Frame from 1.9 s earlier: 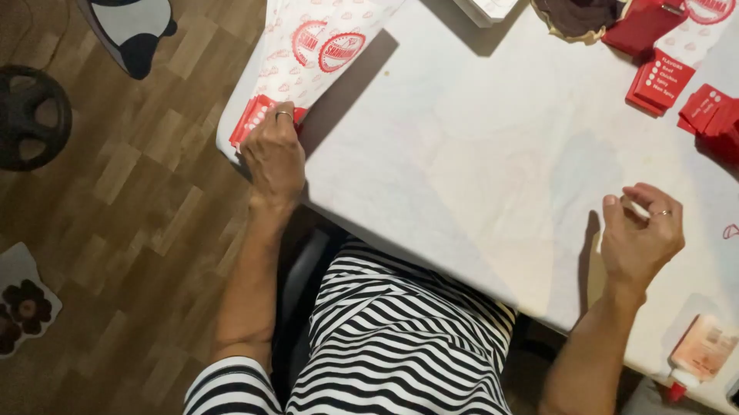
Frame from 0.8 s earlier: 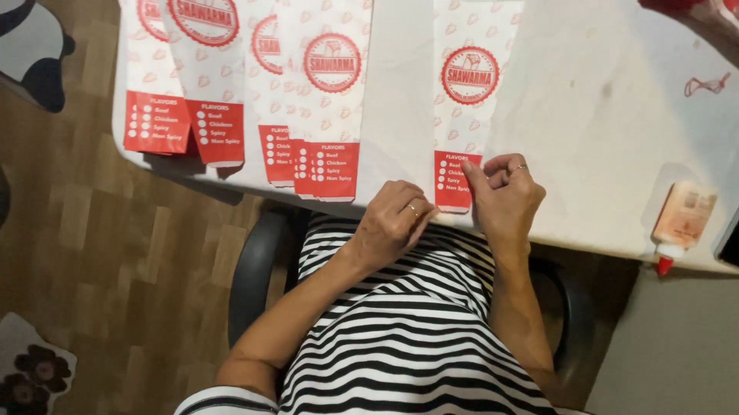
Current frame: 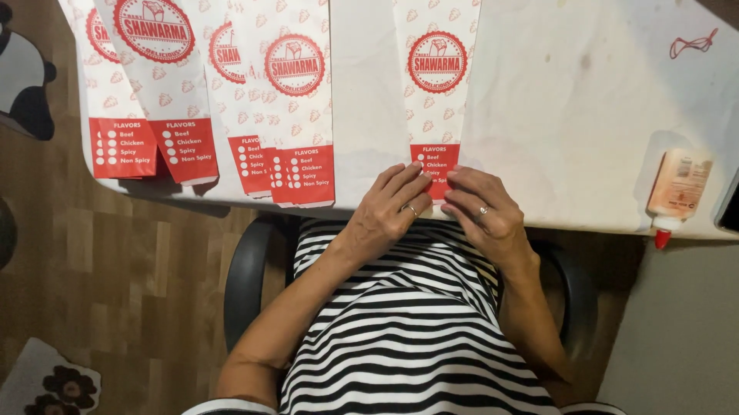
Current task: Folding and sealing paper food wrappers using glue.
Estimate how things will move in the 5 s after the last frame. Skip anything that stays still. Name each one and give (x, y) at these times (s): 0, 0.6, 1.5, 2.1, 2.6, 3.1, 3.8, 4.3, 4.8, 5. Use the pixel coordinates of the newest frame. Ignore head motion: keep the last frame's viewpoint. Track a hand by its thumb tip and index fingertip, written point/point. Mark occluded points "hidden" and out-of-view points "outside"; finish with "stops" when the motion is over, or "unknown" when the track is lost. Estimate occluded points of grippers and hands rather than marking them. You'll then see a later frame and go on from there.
red and white shawarma wrapper: (436, 83) (439, 92) (444, 94) (445, 98) (498, 97) (609, 112) stops
red and white shawarma wrapper: (297, 85) (297, 85) (297, 85) (297, 85) (297, 85) (344, 91) (443, 107) (486, 105) stops
red and white shawarma wrapper: hidden hidden hidden hidden hidden hidden (409, 107) (423, 102) stops
left hand: (430, 201)/(430, 192) (431, 210)/(429, 202) (432, 203)/(427, 201) (423, 201)/(433, 191) (375, 172)/(371, 156) (367, 156)/(338, 128) (429, 175)/(421, 152) (423, 163)/(402, 135) (469, 219)/(467, 214) (473, 216)/(467, 213)
right hand: (440, 204)/(444, 194) (439, 214)/(444, 205) (440, 203)/(448, 204) (451, 192)/(463, 185) (512, 185)/(524, 182) (612, 195)/(623, 192) (450, 184)/(472, 169) (483, 184)/(505, 173) (475, 219)/(482, 215) (480, 215)/(483, 214)

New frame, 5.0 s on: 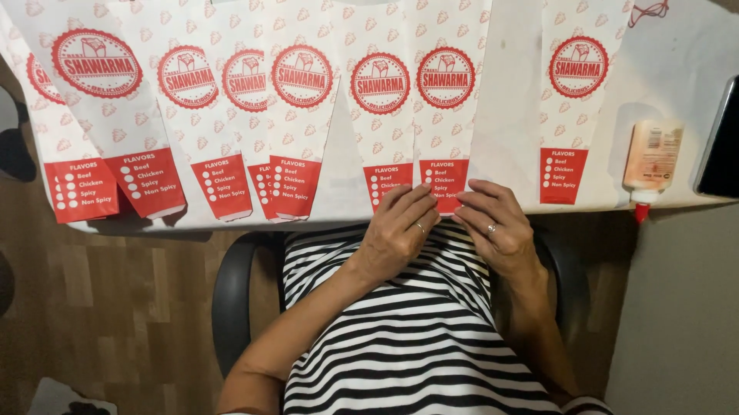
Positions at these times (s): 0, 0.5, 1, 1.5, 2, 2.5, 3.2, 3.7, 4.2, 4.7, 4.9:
red and white shawarma wrapper: (575, 88) (575, 88) (575, 88) (575, 88) (574, 89) (592, 94) (603, 94) stops
red and white shawarma wrapper: (445, 98) (445, 99) (448, 98) (503, 89) (500, 89) (529, 94) (544, 96) stops
left hand: (443, 215)/(437, 212) (434, 207)/(435, 209) (433, 207)/(446, 193) (488, 204)/(497, 188) (501, 200)/(511, 184) (521, 205)/(532, 189) (540, 213)/(555, 193) (394, 229)/(389, 211) (402, 220)/(401, 209) (399, 216)/(394, 214) (397, 212)/(394, 210)
right hand: (451, 212)/(454, 211) (455, 205)/(464, 207) (459, 190)/(473, 186) (513, 179)/(523, 179) (557, 175)/(588, 169) (594, 170)/(606, 170) (603, 175)/(627, 171) (417, 191)/(425, 185) (409, 218)/(409, 209) (409, 214)/(410, 215) (407, 208)/(414, 210)

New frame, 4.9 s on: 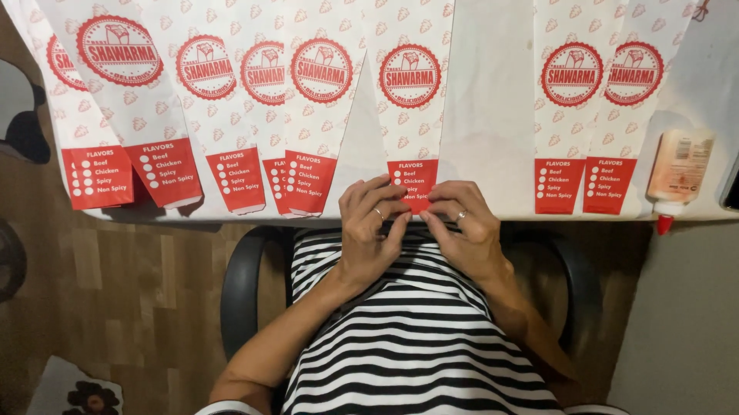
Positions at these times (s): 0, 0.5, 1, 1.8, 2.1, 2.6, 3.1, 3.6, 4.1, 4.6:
red and white shawarma wrapper: (411, 97) (411, 97) (412, 97) (519, 98) stops
red and white shawarma wrapper: (319, 93) (319, 93) (319, 93) (315, 94) (333, 91) (447, 94) (468, 99) stops
red and white shawarma wrapper: (268, 95) (268, 95) (268, 95) (268, 95) (281, 103) (361, 134) (338, 130) (315, 124) stops
left hand: (411, 212)/(407, 210) (423, 215)/(411, 196) (402, 213)/(414, 195) (325, 164)/(283, 137) (333, 163)/(296, 122) (443, 164)/(429, 122) (413, 216)/(426, 163) (465, 227)/(466, 218) (466, 214)/(460, 212) (445, 207)/(459, 212)
right hand: (422, 208)/(429, 211) (430, 208)/(434, 200) (429, 197)/(441, 189) (526, 189)/(534, 188) (520, 188)/(532, 187) (469, 172)/(475, 163) (491, 173)/(500, 168) (479, 215)/(483, 208) (478, 211)/(478, 210) (481, 208)/(483, 206)

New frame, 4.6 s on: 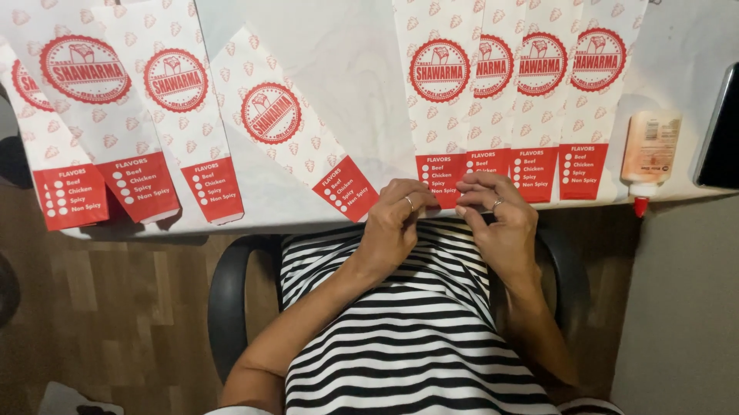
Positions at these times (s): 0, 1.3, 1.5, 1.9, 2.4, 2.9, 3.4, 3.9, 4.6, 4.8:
red and white shawarma wrapper: (285, 129) (372, 100) (380, 98) (376, 91) (379, 94) (386, 95) stops
red and white shawarma wrapper: (185, 101) (185, 101) (185, 101) (185, 101) (185, 101) (185, 101) (185, 101) (185, 101) (182, 100) (301, 81)
left hand: (421, 203)/(435, 206) (391, 213)/(386, 199) (402, 221)/(397, 209) (389, 215)/(390, 206) (392, 218)/(393, 209) (392, 215)/(390, 209) (391, 206)/(386, 206) (321, 190)/(320, 185) (222, 164)/(194, 141) (312, 164)/(292, 136)
right hand: (457, 202)/(458, 200) (398, 179)/(416, 163) (404, 175)/(424, 167) (409, 196)/(412, 189) (400, 212)/(402, 206) (398, 209)/(401, 208) (400, 205)/(405, 200) (403, 210)/(399, 202) (406, 210)/(393, 200) (396, 196)/(389, 189)

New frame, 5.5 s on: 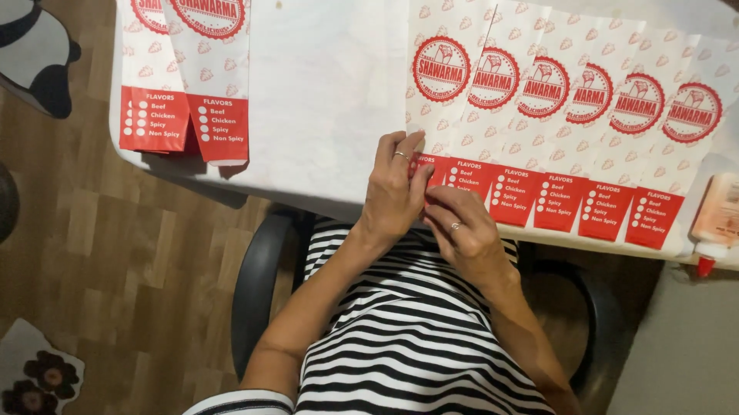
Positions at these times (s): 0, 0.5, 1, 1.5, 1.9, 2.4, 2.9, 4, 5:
red and white shawarma wrapper: (212, 37) (212, 37) (212, 37) (212, 37) (212, 37) (212, 45) (389, 63) (379, 76) (377, 82)
left hand: (429, 163)/(419, 132) (408, 210)/(408, 207) (408, 201)/(404, 202) (400, 198)/(405, 194) (380, 191)/(394, 189) (195, 95)/(153, 66) (355, 133)/(359, 122) (357, 197)/(354, 192) (235, 127)/(216, 111)
right hand: (421, 214)/(424, 210) (420, 209)/(423, 208) (420, 202)/(426, 206) (420, 202)/(430, 202) (422, 203)/(428, 200) (421, 205)/(425, 201) (422, 203)/(425, 201) (368, 199)/(371, 198) (378, 197)/(372, 196)

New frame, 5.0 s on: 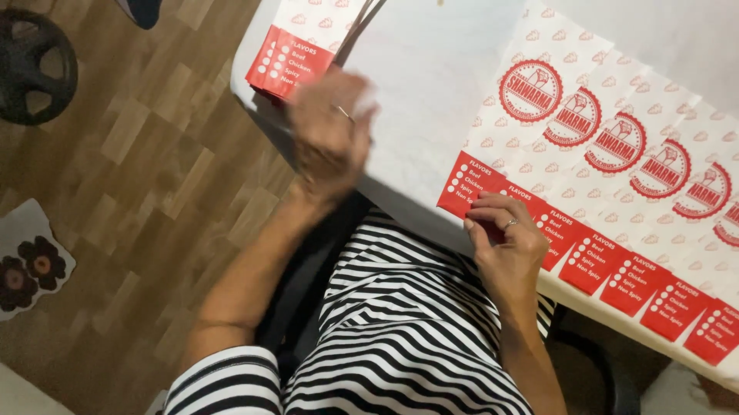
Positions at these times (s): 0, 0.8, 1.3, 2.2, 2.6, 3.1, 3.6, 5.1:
red and white shawarma wrapper: hidden (357, 16) (456, 68) (469, 87) (468, 89) (459, 93) (465, 98) (522, 117)
left hand: (371, 104)/(363, 83) (344, 61)/(329, 59) (430, 134)/(433, 122) (410, 192)/(416, 174) (410, 194)/(414, 177) (436, 155)/(411, 100) (440, 156)/(415, 116) (330, 50)/outside
right hand: (470, 218)/(467, 215) (469, 217)/(468, 214) (465, 218)/(469, 216) (414, 196)/(422, 187) (420, 194)/(424, 191) (407, 199)/(410, 195) (415, 204)/(415, 199) (493, 223)/(501, 221)

